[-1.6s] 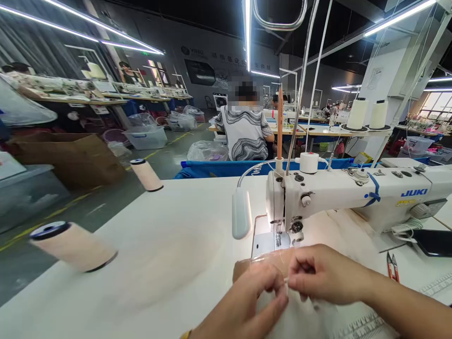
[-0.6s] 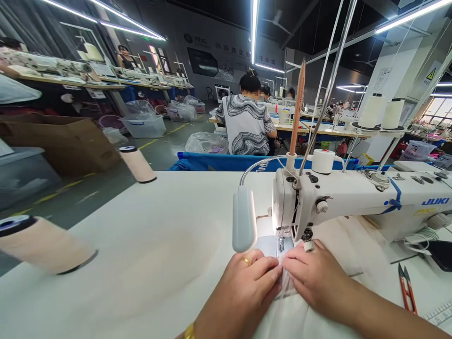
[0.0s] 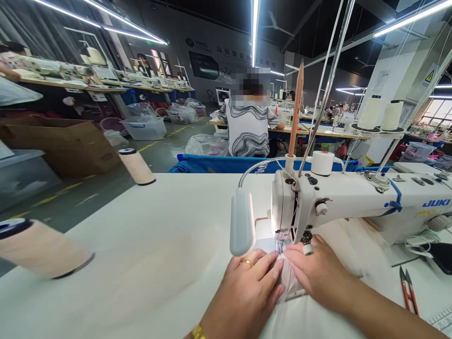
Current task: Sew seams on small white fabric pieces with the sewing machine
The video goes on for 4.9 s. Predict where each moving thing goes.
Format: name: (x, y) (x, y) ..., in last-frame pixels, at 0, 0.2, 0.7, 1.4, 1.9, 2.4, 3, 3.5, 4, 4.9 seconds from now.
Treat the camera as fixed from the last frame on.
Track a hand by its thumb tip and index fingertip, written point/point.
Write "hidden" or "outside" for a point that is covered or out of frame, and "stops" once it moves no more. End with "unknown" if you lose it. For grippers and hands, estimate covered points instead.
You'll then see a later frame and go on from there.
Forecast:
sheer white tulle fabric: (288, 282) (288, 282) (285, 284) (285, 280) (280, 279) (283, 277) (283, 278) (283, 271) (289, 262) (284, 256)
left hand: (277, 278)/(286, 265) (278, 276)/(285, 265) (274, 277)/(282, 283) (274, 273)/(281, 285) (265, 259)/(265, 282) (269, 272)/(278, 283) (270, 270)/(273, 286) (269, 258)/(280, 265) (274, 266)/(266, 259) (272, 281)/(257, 287)
right hand: (293, 263)/(287, 264) (293, 261)/(287, 263) (293, 278)/(290, 279) (297, 285)/(298, 292) (294, 283)/(284, 286) (298, 283)/(291, 288) (298, 278)/(294, 285) (297, 268)/(290, 274) (308, 251)/(305, 252) (304, 257)/(302, 264)

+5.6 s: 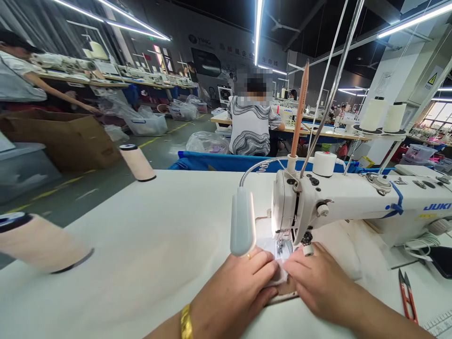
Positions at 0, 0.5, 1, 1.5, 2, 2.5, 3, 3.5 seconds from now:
left hand: (267, 280)/(271, 287) (267, 276)/(280, 284) (263, 273)/(276, 285) (266, 259)/(276, 269) (269, 283)/(281, 296) (266, 282)/(278, 293) (264, 279)/(276, 291) (268, 265)/(277, 273)
right hand: (299, 279)/(291, 283) (295, 285)/(282, 285) (296, 275)/(284, 277) (289, 260)/(279, 263) (290, 275)/(293, 289) (295, 273)/(289, 282) (297, 271)/(291, 282) (292, 262)/(287, 265)

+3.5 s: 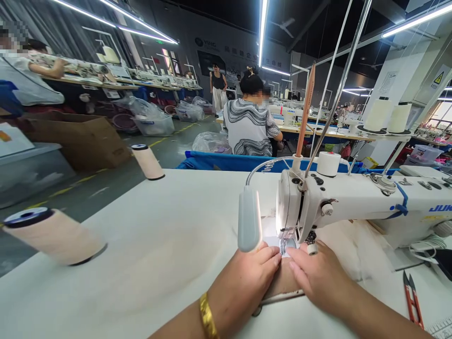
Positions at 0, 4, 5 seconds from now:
sheer white tulle fabric: (285, 260) (275, 330) (275, 311)
left hand: (272, 262)/(281, 271) (227, 327)/outside outside
right hand: (296, 261)/(290, 264) (300, 301)/(302, 314) outside

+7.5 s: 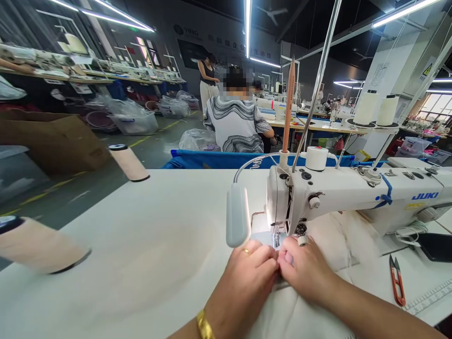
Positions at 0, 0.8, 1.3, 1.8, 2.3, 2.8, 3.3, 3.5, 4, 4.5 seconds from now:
sheer white tulle fabric: (282, 294) (284, 274) (284, 270) (279, 268) (282, 250) (281, 258) (281, 273) (281, 271) (281, 258) (281, 271)
left hand: (272, 262)/(275, 277) (270, 266)/(281, 256) (272, 267)/(284, 256) (257, 279)/(266, 289) (270, 254)/(274, 261) (270, 262)/(273, 277) (264, 269)/(275, 284) (261, 263)/(272, 279) (274, 253)/(274, 274) (267, 272)/(275, 291)
right hand: (286, 257)/(285, 263) (290, 255)/(279, 256) (292, 251)/(282, 250) (286, 286)/(289, 281) (290, 244)/(284, 254) (289, 256)/(297, 272) (287, 272)/(296, 282) (289, 266)/(294, 276) (289, 262)/(281, 262) (292, 280)/(289, 288)

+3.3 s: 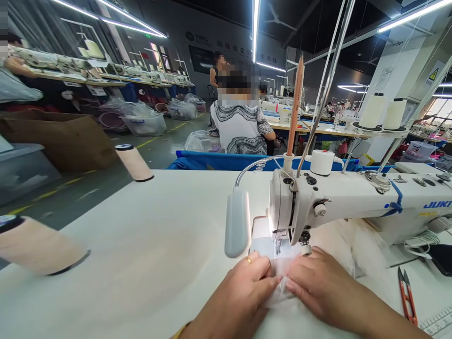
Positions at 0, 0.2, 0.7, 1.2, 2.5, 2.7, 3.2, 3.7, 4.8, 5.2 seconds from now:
sheer white tulle fabric: (282, 284) (282, 282) (283, 267) (282, 281) (280, 266) (281, 264) (279, 259) (277, 266) (283, 275) (282, 272)
left hand: (265, 279)/(276, 296) (262, 273)/(273, 290) (276, 262)/(275, 284) (268, 283)/(276, 304) (264, 266)/(275, 279) (266, 259)/(276, 270) (268, 254)/(275, 262) (267, 284)/(258, 289) (270, 280)/(280, 292) (268, 275)/(278, 288)
right hand: (288, 283)/(298, 294) (291, 276)/(296, 288) (291, 272)/(283, 271) (294, 291)/(290, 301) (294, 269)/(288, 275) (292, 267)/(283, 265) (293, 267)/(282, 262) (295, 266)/(289, 264) (297, 275)/(287, 282) (297, 275)/(288, 282)

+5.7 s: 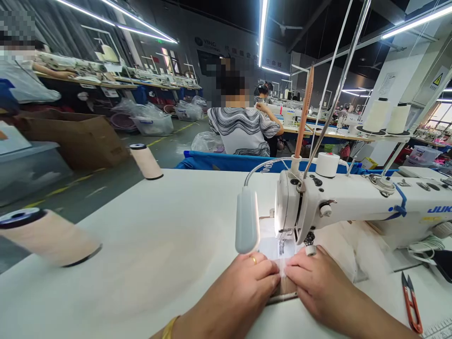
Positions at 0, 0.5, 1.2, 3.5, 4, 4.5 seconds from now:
sheer white tulle fabric: (282, 269) (284, 257) (266, 272) (284, 280) (290, 314) (292, 297)
left hand: (267, 279)/(276, 297) (269, 263)/(279, 273) (262, 304)/(265, 320) (266, 269)/(276, 276) (276, 302)/(269, 325) (276, 277)/(274, 299)
right hand: (298, 281)/(289, 288) (300, 266)/(286, 255) (282, 298)/(263, 297) (288, 281)/(283, 277) (295, 300)/(294, 302) (292, 262)/(296, 268)

